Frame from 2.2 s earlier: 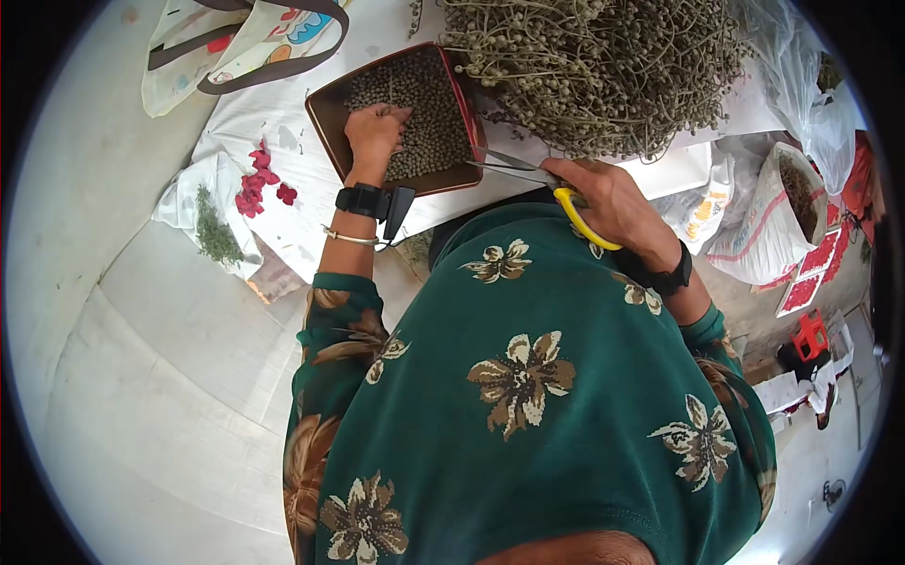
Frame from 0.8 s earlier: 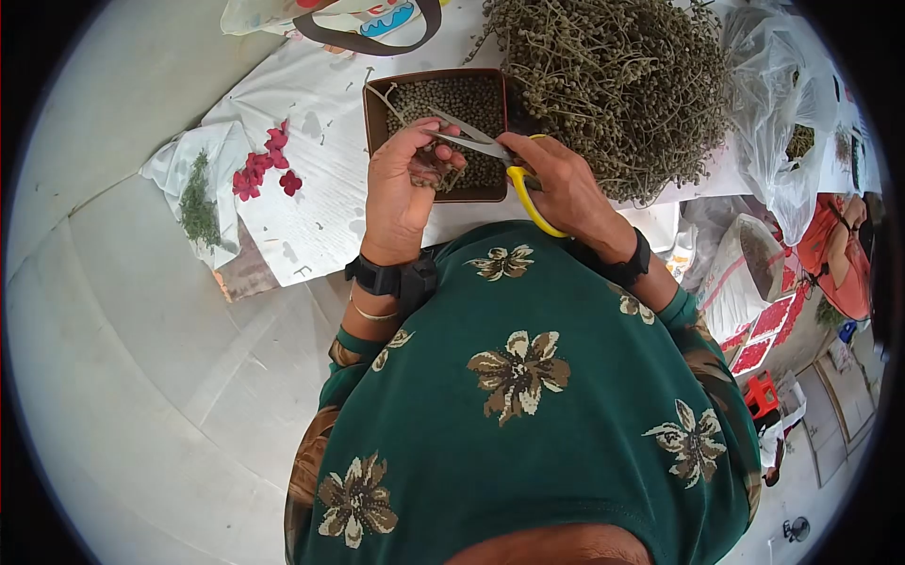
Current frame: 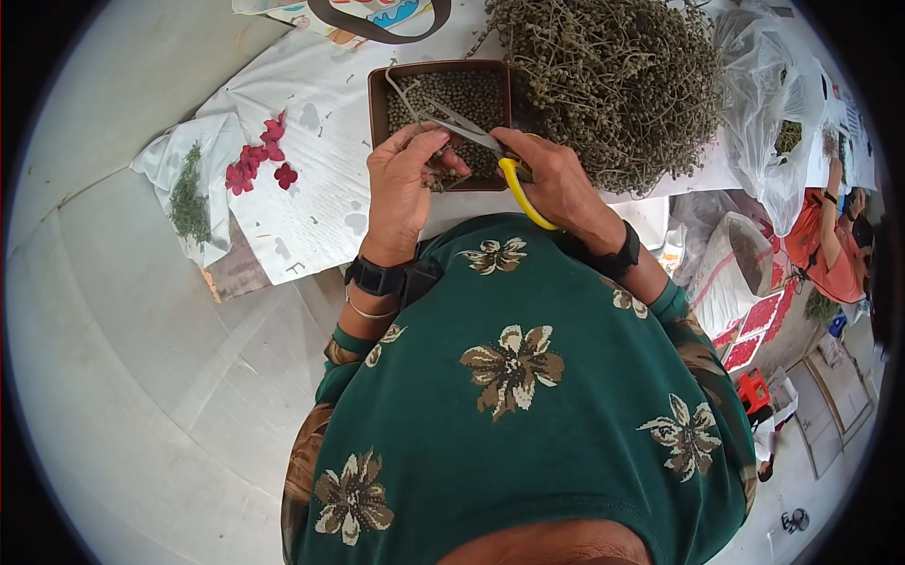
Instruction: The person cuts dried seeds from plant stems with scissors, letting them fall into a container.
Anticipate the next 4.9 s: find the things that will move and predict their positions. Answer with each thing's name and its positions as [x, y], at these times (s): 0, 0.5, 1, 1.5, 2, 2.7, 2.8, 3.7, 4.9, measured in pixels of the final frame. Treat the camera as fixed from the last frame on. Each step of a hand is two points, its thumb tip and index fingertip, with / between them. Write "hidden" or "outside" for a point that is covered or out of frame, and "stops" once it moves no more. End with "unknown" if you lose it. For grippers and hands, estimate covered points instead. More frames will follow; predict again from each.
yellow-handled scissors: [501, 150] [503, 157] [500, 160] [561, 166] [553, 213] [516, 207] [506, 212] [498, 182] [486, 175]
dried seed sprig: [420, 124] [431, 119] [432, 120] [346, 194] [320, 205] [375, 163] [383, 161] [421, 149] [423, 147]
left hand: [438, 133]/[447, 128] [442, 137]/[452, 134] [445, 140]/[452, 143] [336, 167]/[341, 165] [319, 199]/[320, 192] [395, 171]/[402, 164] [399, 170]/[405, 163] [433, 160]/[435, 138] [433, 162]/[432, 135]
right hand: [506, 170]/[495, 132] [507, 174]/[496, 140] [505, 180]/[494, 145] [557, 187]/[558, 153] [552, 234]/[554, 206] [520, 224]/[516, 192] [514, 223]/[505, 192] [510, 199]/[496, 162] [497, 192]/[483, 157]

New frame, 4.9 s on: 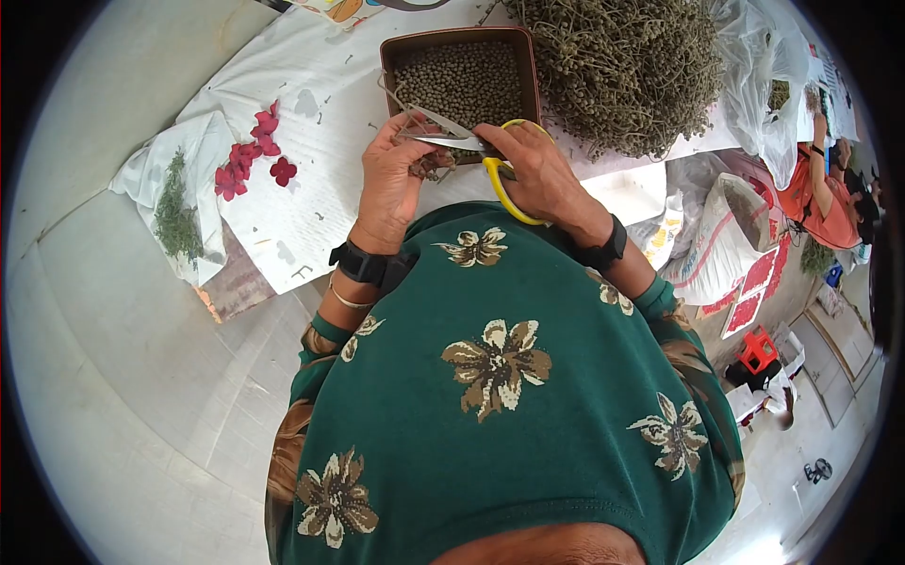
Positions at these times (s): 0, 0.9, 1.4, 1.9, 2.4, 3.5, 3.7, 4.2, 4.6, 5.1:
left hand: [427, 139]/[423, 112] [439, 131]/[434, 107] [423, 132]/[426, 111] [423, 129]/[428, 111] [429, 137]/[429, 113] [422, 133]/[429, 118] [428, 132]/[438, 127] [421, 135]/[433, 128] [427, 137]/[441, 129] [432, 135]/[446, 130]

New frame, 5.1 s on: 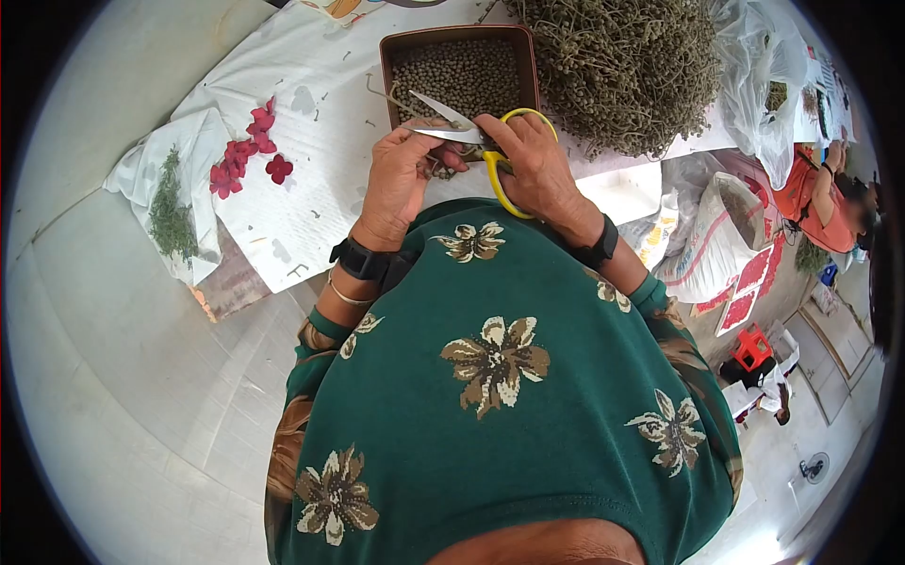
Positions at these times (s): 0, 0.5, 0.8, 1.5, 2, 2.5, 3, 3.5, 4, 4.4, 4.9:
yellow-handled scissors: [484, 140] [479, 139] [489, 137] [494, 115] [495, 114] [474, 134] [471, 136] [474, 141] [472, 145] [484, 136] [479, 137]
dried seed sprig: [416, 120] [419, 126] [406, 120] [419, 123] [389, 117] [381, 120] [401, 119] [404, 121] [398, 120] [380, 115] [371, 112]
left hand: [434, 132]/[448, 127] [431, 135]/[448, 131] [421, 127]/[433, 122] [444, 138]/[448, 122] [417, 125]/[418, 119] [407, 128]/[408, 124] [428, 139]/[437, 119] [425, 141]/[434, 120] [421, 142]/[432, 124] [407, 132]/[409, 104] [408, 135]/[393, 90]
right hand: [498, 159]/[481, 115] [493, 162]/[475, 118] [493, 157]/[484, 113] [476, 146]/[468, 106] [492, 136]/[488, 96] [488, 154]/[471, 113] [480, 157]/[466, 114] [482, 163]/[468, 121] [467, 165]/[462, 121] [490, 153]/[476, 114] [498, 153]/[475, 117]

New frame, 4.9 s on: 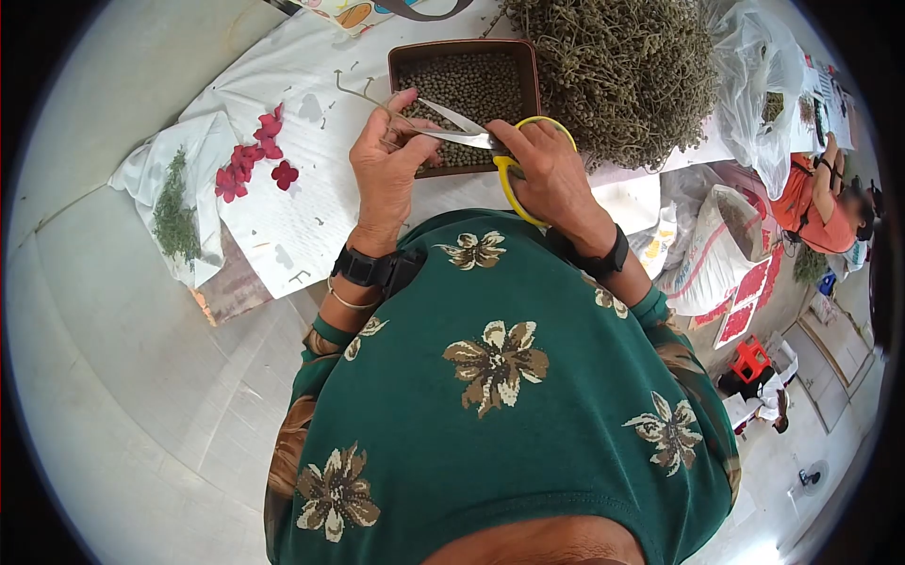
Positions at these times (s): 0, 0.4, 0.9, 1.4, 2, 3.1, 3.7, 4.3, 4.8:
yellow-handled scissors: [496, 144] [494, 147] [497, 144] [523, 168] [523, 190] [485, 129] [474, 162] [511, 90] [465, 87]
dried seed sprig: [394, 114] [384, 124] [379, 120] [377, 115] [427, 118] [441, 117] [421, 135] [413, 121] [382, 129]
left hand: [430, 138]/[416, 95] [422, 135]/[404, 101] [412, 134]/[400, 103] [400, 137]/[409, 105] [428, 151]/[429, 155] [450, 138]/[469, 113] [460, 163]/[468, 149] [460, 132]/[460, 110] [424, 125]/[407, 97]
right hand: [513, 160]/[494, 124] [510, 167]/[493, 129] [508, 162]/[495, 126] [530, 190]/[516, 156] [530, 202]/[510, 176] [478, 158]/[474, 110] [471, 179]/[451, 132] [479, 126]/[477, 76] [437, 122]/[431, 75]

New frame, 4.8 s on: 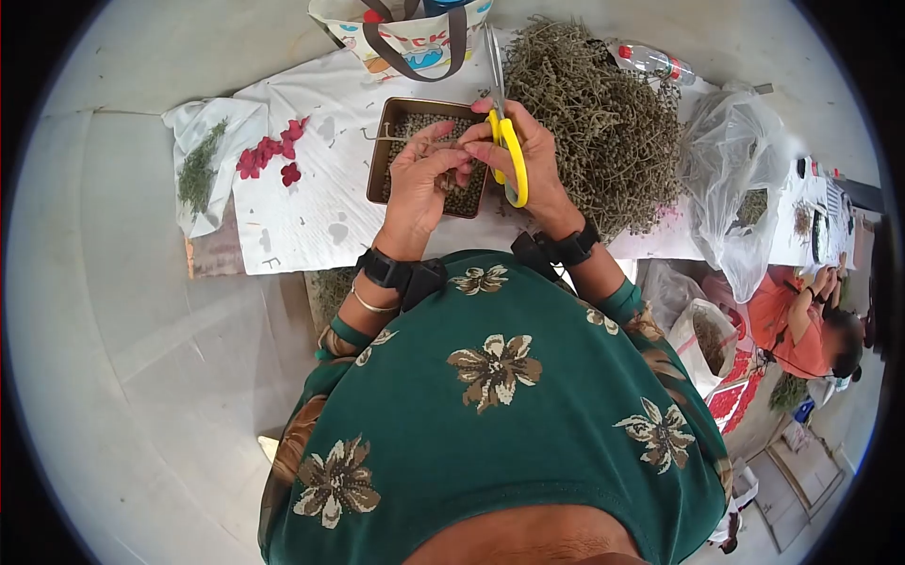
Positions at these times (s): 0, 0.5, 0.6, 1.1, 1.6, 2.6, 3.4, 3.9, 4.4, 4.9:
yellow-handled scissors: [502, 124] [472, 157] [468, 155] [454, 164] [449, 175] [448, 182] [429, 178] [454, 164] [476, 163] [478, 192]
dried seed sprig: [424, 141] [372, 148] [369, 151] [366, 162] [363, 176] [367, 175] [381, 161] [413, 172] [389, 173] [393, 178]
left hand: [458, 149]/[449, 125] [422, 147]/[387, 116] [421, 147]/[382, 115] [419, 160]/[372, 125] [416, 172]/[371, 141] [410, 177]/[388, 158] [385, 161]/[409, 148] [419, 178]/[422, 158] [406, 172]/[401, 165] [414, 181]/[398, 166]
right hand: [473, 145]/[479, 108] [482, 175]/[471, 139] [477, 176]/[467, 139] [466, 184]/[453, 146] [463, 195]/[446, 157] [460, 199]/[445, 166] [429, 191]/[418, 154] [442, 195]/[432, 167] [463, 190]/[456, 161] [486, 216]/[469, 179]

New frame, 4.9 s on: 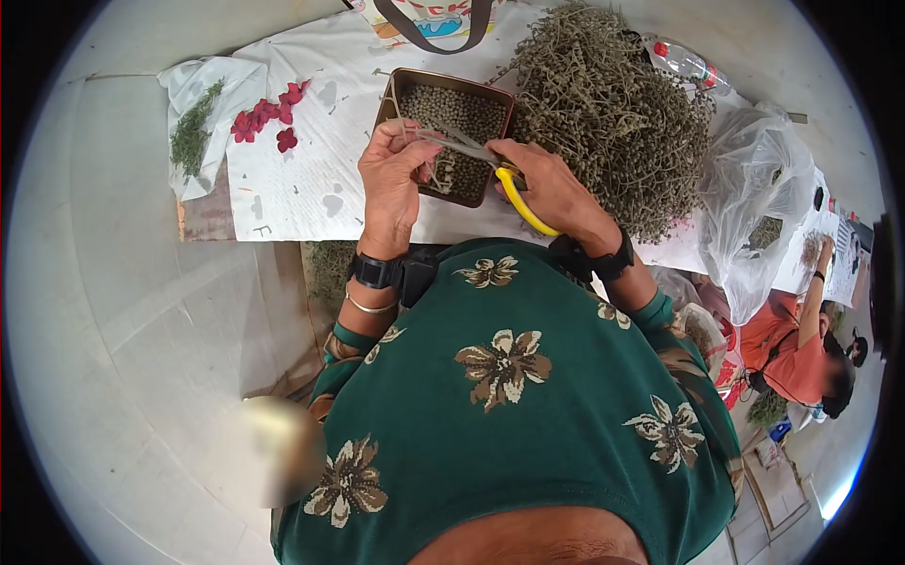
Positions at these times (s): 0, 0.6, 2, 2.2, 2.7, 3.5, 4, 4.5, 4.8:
yellow-handled scissors: [498, 162] [495, 167] [493, 170] [488, 169] [487, 169] [487, 168] [498, 160] [521, 156] [544, 179]
dried seed sprig: [410, 137] [411, 142] [404, 149] [409, 148] [409, 148] [408, 145] [428, 135] [456, 132] [458, 120]
left hand: [432, 143]/[416, 125] [429, 148]/[414, 122] [426, 152]/[414, 127] [429, 154]/[416, 127] [436, 158]/[416, 127] [436, 156]/[413, 121] [454, 151]/[445, 126] [493, 154]/[492, 134] [485, 138]/[490, 120]
right hand: [503, 188]/[491, 147] [502, 185]/[490, 151] [495, 191]/[484, 155] [494, 189]/[482, 157] [492, 187]/[481, 157] [494, 184]/[481, 151] [503, 175]/[498, 150] [521, 171]/[523, 137] [541, 195]/[546, 162]

